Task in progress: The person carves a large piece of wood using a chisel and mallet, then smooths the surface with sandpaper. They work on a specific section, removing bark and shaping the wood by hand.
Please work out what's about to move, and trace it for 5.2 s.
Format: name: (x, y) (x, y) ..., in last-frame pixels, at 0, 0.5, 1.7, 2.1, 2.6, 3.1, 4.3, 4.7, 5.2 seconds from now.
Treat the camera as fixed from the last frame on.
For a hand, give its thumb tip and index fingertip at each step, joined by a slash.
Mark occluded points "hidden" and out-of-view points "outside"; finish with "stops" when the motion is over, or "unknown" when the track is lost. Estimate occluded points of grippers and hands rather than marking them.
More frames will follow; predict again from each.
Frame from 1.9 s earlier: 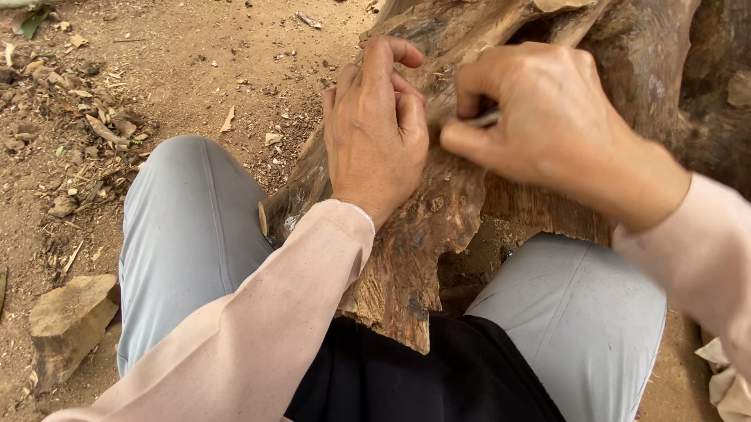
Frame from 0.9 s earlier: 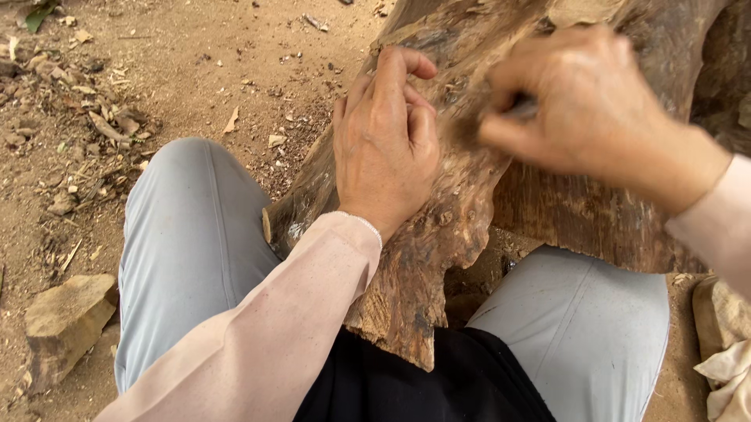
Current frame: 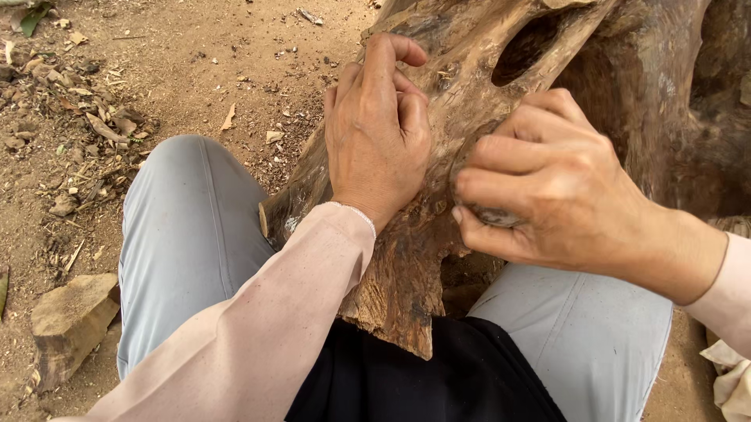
round sandpaper disc: (493, 206) (524, 151) (513, 138) (480, 157) (511, 80) (473, 134) (513, 82) (526, 71) (487, 163)
left hand: (400, 95)/(413, 59) (402, 96)/(413, 58) (401, 101)/(414, 62) (398, 110)/(414, 72) (398, 110)/(412, 72) (400, 110)/(414, 69) (405, 108)/(417, 71) stops
right hand: (477, 166)/(500, 168) (480, 160)/(505, 165) (482, 135)/(498, 146) (468, 144)/(483, 138) (483, 105)/(503, 99) (472, 100)/(480, 106) (487, 102)/(504, 97) (497, 90)/(517, 97) (477, 136)/(487, 138)

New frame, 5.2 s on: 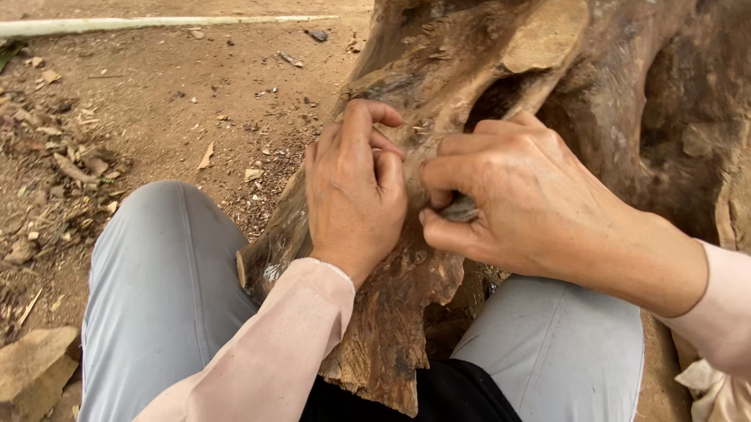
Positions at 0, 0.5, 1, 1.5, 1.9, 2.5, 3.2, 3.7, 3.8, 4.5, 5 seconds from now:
round sandpaper disc: (458, 209) (500, 162) (447, 284) (522, 264) (476, 267) (466, 260) (450, 260) (438, 267) (451, 261) (569, 259) (476, 264)
left hand: (379, 154)/(390, 124) (374, 157)/(388, 126) (374, 153)/(387, 125) (375, 153)/(387, 125) (372, 150)/(388, 122) (376, 144)/(387, 119) (374, 141)/(389, 114) (373, 145)/(386, 117) (373, 148)/(386, 118) (413, 225)/(403, 162) (406, 211)/(402, 162)
right hand: (447, 184)/(456, 186) (459, 178)/(475, 184) (427, 242)/(450, 245) (487, 271)/(484, 269) (434, 267)/(454, 256) (440, 238)/(463, 230) (425, 229)/(439, 238) (416, 249)/(434, 244) (408, 235)/(423, 241) (638, 242)/(558, 214) (444, 270)/(471, 244)

